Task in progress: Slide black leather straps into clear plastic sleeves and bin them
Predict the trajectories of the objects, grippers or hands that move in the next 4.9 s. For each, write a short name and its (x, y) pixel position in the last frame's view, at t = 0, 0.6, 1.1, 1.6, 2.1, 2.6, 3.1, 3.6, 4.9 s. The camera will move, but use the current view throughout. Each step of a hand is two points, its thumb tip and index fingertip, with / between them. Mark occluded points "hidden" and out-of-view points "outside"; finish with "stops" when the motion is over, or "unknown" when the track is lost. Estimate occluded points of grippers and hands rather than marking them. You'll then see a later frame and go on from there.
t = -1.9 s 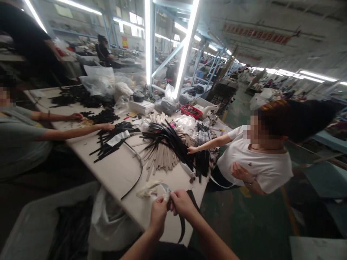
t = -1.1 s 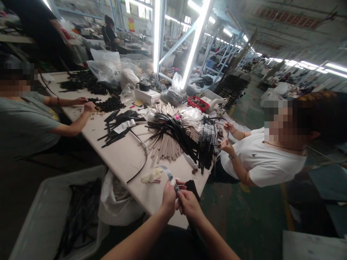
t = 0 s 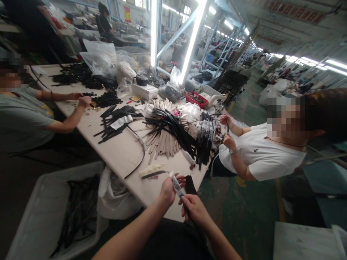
black leather strap: (187, 206) (184, 200) (161, 169) (163, 187) (162, 177) (159, 176) (155, 174) (140, 158) (136, 158)
clear plastic sleeve: (177, 186) (183, 197) (158, 165) (161, 182) (162, 174) (158, 173) (152, 168) (137, 147) (138, 152)
left hand: (177, 177)/(180, 178) (187, 207)/(186, 204) (144, 140)/(149, 139) (159, 156)/(162, 159) (162, 157)/(165, 158) (157, 162)/(158, 160) (156, 167)/(156, 167) (141, 149)/(141, 150) (115, 184)/(116, 180)
right hand: (182, 194)/(179, 203) (174, 171)/(171, 178) (168, 184)/(165, 187) (167, 157)/(163, 157) (158, 139)/(158, 142) (165, 143)/(165, 136) (157, 180)/(156, 188) (144, 181)/(142, 187) (164, 143)/(162, 144)

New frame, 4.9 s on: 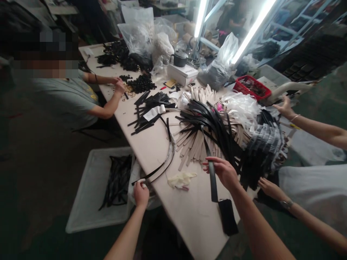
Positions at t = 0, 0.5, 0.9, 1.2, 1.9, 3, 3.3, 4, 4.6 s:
black leather strap: (208, 150) (215, 179) (225, 215) outside outside outside outside outside outside
clear plastic sleeve: hidden hidden (139, 194) (144, 197) (213, 251) (188, 176) (239, 240) (238, 227) (236, 231)
left hand: (145, 185)/(146, 179) (149, 195)/(151, 193) (141, 195)/(142, 192) (138, 208)/(138, 204) (194, 255)/outside (175, 180)/(177, 171) (242, 241)/(248, 255) (247, 237)/(242, 229) (237, 243)/(240, 235)

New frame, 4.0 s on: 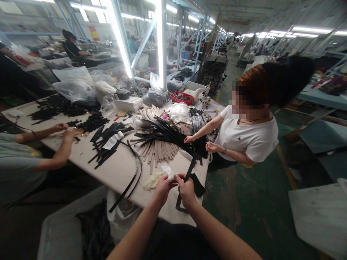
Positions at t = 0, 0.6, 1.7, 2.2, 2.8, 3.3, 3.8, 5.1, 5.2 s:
black leather strap: (183, 188) (184, 191) (185, 193) (183, 194) (186, 193) (180, 196) (175, 191) (172, 194) (172, 198)
clear plastic sleeve: (169, 173) (170, 176) (169, 182) (164, 184) (166, 177) (160, 171) (165, 183) (161, 180) (161, 181)
left hand: (173, 174)/(175, 175) (171, 181)/(174, 177) (172, 185)/(174, 183) (166, 182)/(167, 179) (168, 177)/(168, 176) (161, 169)/(162, 169) (167, 178)/(169, 184) (161, 187)/(165, 192) (158, 178)/(165, 182)
right hand: (176, 175)/(176, 177) (175, 177)/(174, 179) (176, 185)/(176, 184) (178, 189)/(173, 185) (178, 179)/(176, 182) (173, 187)/(171, 205) (166, 186)/(167, 197) (164, 182)/(165, 192) (165, 184)/(165, 194)

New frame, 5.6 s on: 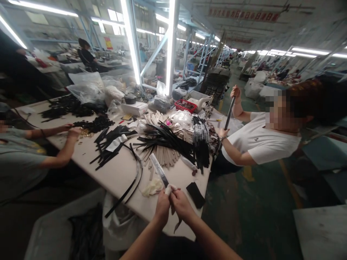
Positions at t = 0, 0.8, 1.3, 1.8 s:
black leather strap: (172, 198) (174, 201) (173, 202) (165, 188)
clear plastic sleeve: (163, 176) (162, 185) (163, 187) (163, 169)
left hand: (170, 184)/(172, 187) (169, 188)/(173, 189) (162, 188)/(169, 188) (168, 187)/(169, 187)
right hand: (168, 193)/(168, 202) (170, 196)/(170, 206) (173, 204)/(173, 212) (168, 173)/(165, 178)

